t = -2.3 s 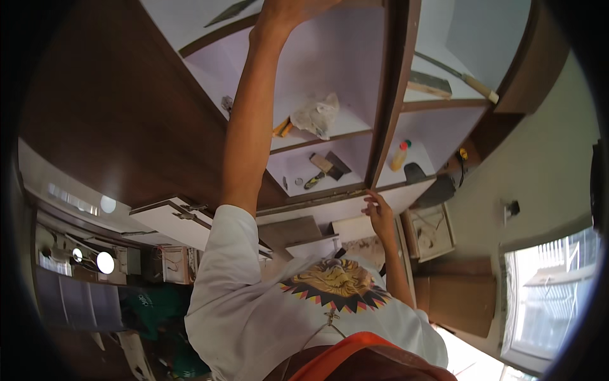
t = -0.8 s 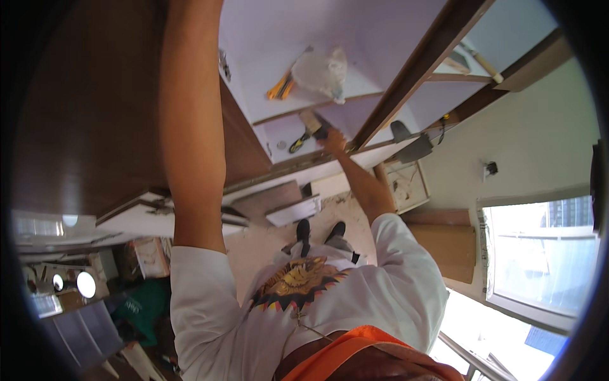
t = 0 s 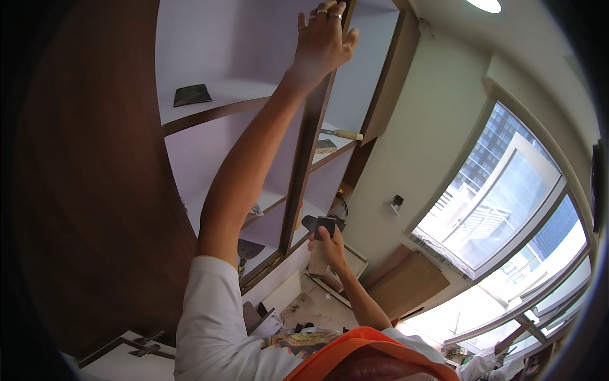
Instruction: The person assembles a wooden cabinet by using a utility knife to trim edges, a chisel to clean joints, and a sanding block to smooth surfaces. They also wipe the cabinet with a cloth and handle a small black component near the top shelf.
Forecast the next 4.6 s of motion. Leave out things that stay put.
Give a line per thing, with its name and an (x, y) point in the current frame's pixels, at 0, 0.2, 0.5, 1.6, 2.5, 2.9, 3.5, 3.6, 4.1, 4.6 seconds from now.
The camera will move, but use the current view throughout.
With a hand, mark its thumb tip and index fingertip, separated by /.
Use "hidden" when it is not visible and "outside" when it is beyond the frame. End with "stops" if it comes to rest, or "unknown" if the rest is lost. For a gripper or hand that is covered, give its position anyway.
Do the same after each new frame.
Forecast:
wooden sanding block with black sandpaper: (322, 246) (348, 247) (366, 239) (362, 77) (354, 54) (352, 55) (359, 56) (358, 54) stops
left hand: (348, 29)/(342, 5) (359, 18)/outside (348, 17)/outside (339, 18)/(342, 1) (330, 27)/(346, 17) (330, 29)/(346, 19) (334, 29)/(349, 18) stops
right hand: (322, 225)/(319, 226) (348, 227)/(346, 226) (367, 218)/(365, 219) (362, 47)/(360, 47) (353, 23)/(356, 27) (349, 24)/(355, 28) (358, 23)/(360, 27) stops

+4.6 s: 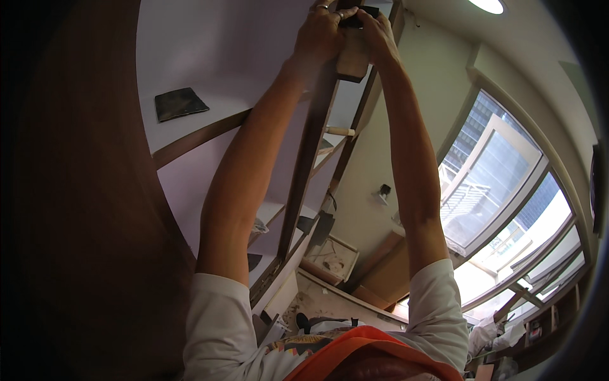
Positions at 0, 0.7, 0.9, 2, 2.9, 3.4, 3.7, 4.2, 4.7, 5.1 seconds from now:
wooden sanding block with black sandpaper: (356, 44) (358, 42) (353, 42) (361, 40) (355, 34) (360, 30) (353, 27) (386, 26) (374, 72) (350, 70)
left hand: (341, 25)/(355, 5) (345, 26)/(354, 4) (345, 27)/(354, 6) (344, 23)/(358, 4) (340, 20)/(356, 1) (342, 20)/outside (336, 25)/(342, 5) (350, 20)/outside (343, 33)/(357, 11) (331, 23)/(345, 18)
right hand: (359, 12)/(361, 16) (359, 8)/(352, 10) (358, 8)/(352, 9) (363, 5)/(358, 8) (356, 2)/(349, 8) outside/(350, 6) outside/(345, 4) outside (381, 38)/(379, 39) (350, 35)/(351, 36)

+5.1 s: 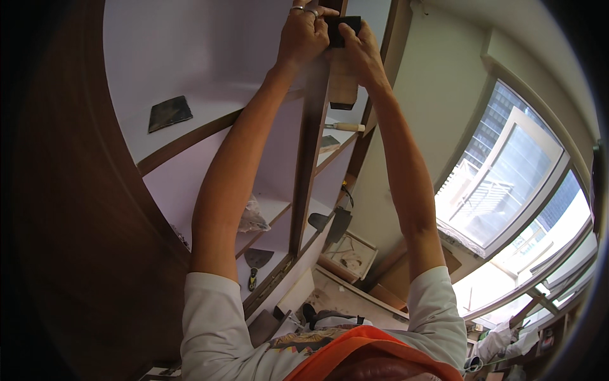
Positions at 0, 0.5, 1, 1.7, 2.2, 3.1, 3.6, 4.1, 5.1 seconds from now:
wooden sanding block with black sandpaper: (344, 63) (338, 58) (339, 56) (343, 52) (345, 49) (395, 173) (337, 245) (354, 239) (347, 257)
left hand: (317, 16)/(332, 10) (317, 21)/(333, 16) (326, 19)/(334, 13) (324, 22)/(337, 9) (323, 23)/(336, 5) (338, 29)/outside (326, 11)/outside outside outside
right hand: (338, 26)/(342, 27) (341, 18)/(338, 23) (342, 15)/(334, 19) (342, 14)/(338, 18) (344, 10)/(341, 14) (403, 141)/(398, 141) (336, 220)/(333, 220) (347, 220)/(341, 219) (338, 240)/(335, 238)

